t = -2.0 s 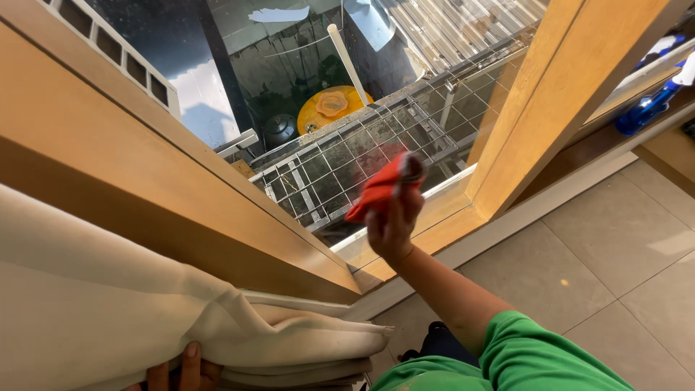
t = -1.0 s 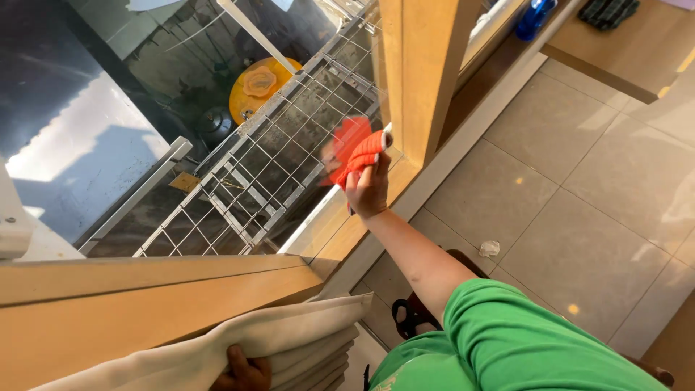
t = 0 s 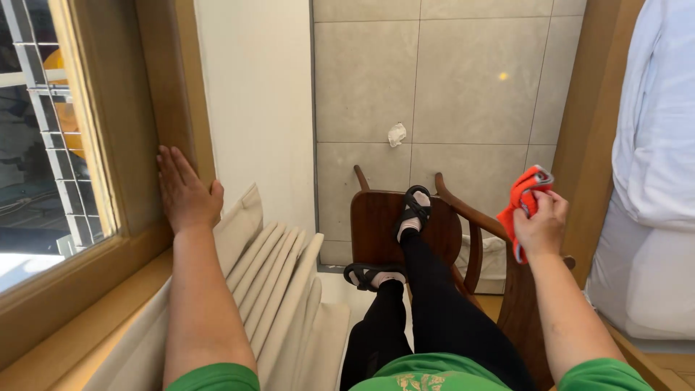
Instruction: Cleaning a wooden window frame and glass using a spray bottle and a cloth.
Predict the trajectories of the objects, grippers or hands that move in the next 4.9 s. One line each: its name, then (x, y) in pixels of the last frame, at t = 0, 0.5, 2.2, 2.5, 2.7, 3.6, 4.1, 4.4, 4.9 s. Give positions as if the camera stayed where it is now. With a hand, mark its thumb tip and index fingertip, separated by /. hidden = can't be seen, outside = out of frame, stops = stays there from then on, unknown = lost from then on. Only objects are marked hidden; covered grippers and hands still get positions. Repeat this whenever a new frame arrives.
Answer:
orange-red cloth: (523, 204) (556, 257) (533, 244) (506, 225) (486, 212) (413, 166) (419, 190) (423, 167) (454, 92)
dark wooden chair: (456, 250) (456, 250) (456, 250) (456, 250) (456, 250) (456, 250) (395, 235) (392, 225) (409, 184)
left hand: (218, 182)/(173, 149) (212, 169)/(190, 144) unknown
right hand: (525, 210)/(540, 195) (562, 241)/(583, 241) (558, 241)/(560, 244) (523, 233)/(524, 240) unknown

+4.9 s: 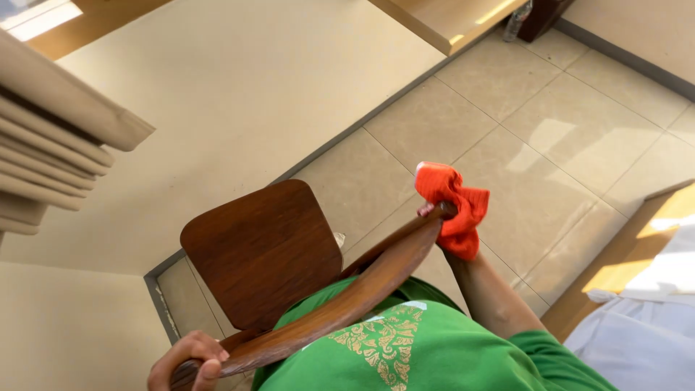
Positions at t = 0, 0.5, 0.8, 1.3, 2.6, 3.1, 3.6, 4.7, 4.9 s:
orange-red cloth: (456, 206) (532, 131) (568, 96) (630, 72) outside outside outside stops
dark wooden chair: (288, 282) (356, 194) (386, 141) (450, 102) (519, 44) (510, 49) (533, 12) stops
left hand: (217, 355)/(215, 364) (275, 245)/(278, 257) (328, 117)/(324, 125) (434, 54)/(427, 65) unknown
right hand: (443, 196)/(435, 199) (533, 117)/(515, 120) (569, 91)/(547, 97) (642, 59)/(619, 60) outside outside outside outside outside

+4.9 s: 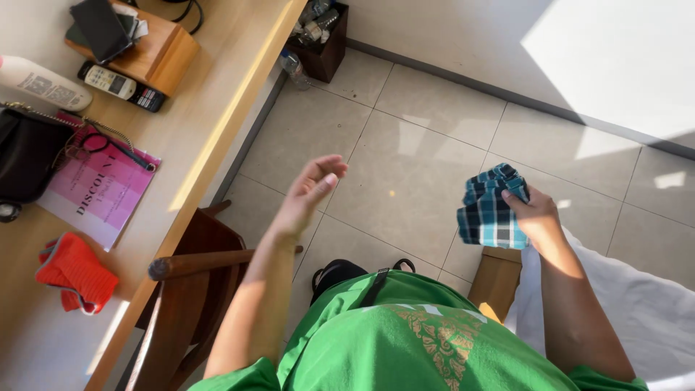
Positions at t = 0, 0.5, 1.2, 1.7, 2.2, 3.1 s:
teal plaid cloth: (492, 209) (573, 173) outside outside outside outside
left hand: (340, 179)/(342, 158) (572, 157)/(576, 139) outside outside outside outside
right hand: (504, 193)/(506, 192) (599, 179)/(593, 155) outside outside outside outside

